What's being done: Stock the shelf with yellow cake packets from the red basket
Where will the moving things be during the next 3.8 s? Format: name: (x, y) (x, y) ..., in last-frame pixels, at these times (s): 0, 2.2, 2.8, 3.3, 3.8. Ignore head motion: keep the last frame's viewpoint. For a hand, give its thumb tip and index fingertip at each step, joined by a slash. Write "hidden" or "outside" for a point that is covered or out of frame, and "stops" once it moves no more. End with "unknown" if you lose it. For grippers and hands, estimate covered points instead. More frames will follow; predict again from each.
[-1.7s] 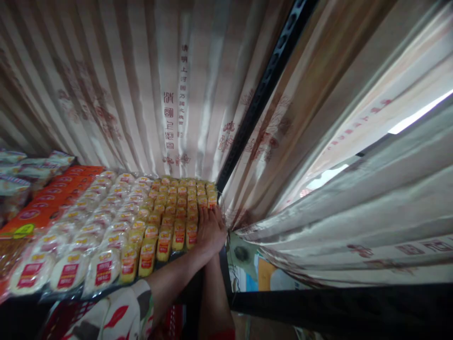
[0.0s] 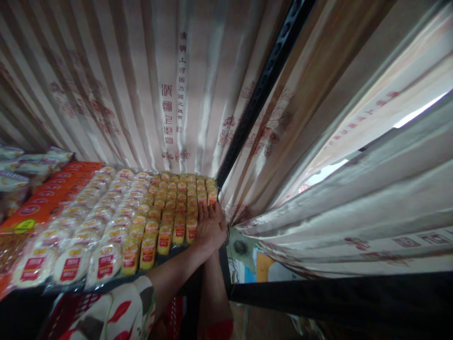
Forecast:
left hand: (219, 221)/(216, 204) (178, 294)/(171, 267) (163, 293)/(151, 266) (147, 291)/(135, 264) (132, 273)/(122, 252)

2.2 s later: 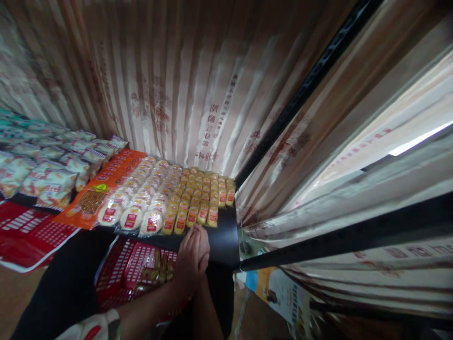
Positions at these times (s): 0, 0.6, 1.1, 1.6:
left hand: (203, 253)/(201, 233) (192, 251)/(186, 231) (183, 246)/(176, 226) (170, 234)/(167, 218)

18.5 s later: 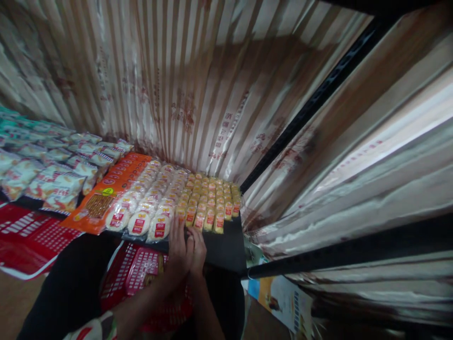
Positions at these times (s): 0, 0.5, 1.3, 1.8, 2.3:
left hand: (188, 237)/(186, 220) (180, 224)/(181, 212) (180, 223)/(180, 211) (185, 218)/(182, 207) (198, 218)/(199, 211)
right hand: (192, 237)/(187, 229) (185, 234)/(183, 224) (188, 232)/(182, 223) (195, 233)/(188, 221) (207, 232)/(201, 223)

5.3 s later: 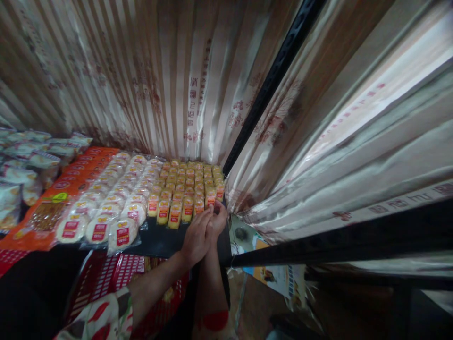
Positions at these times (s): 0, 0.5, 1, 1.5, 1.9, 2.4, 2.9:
left hand: (210, 224)/(215, 212) (190, 232)/(198, 223) (171, 232)/(177, 220) (168, 234)/(173, 219) stops
right hand: (213, 207)/(214, 203) (213, 206)/(216, 203) (211, 210)/(211, 207) (183, 220)/(178, 220) (183, 220)/(178, 220) (185, 220)/(180, 220) (177, 221)/(176, 216)

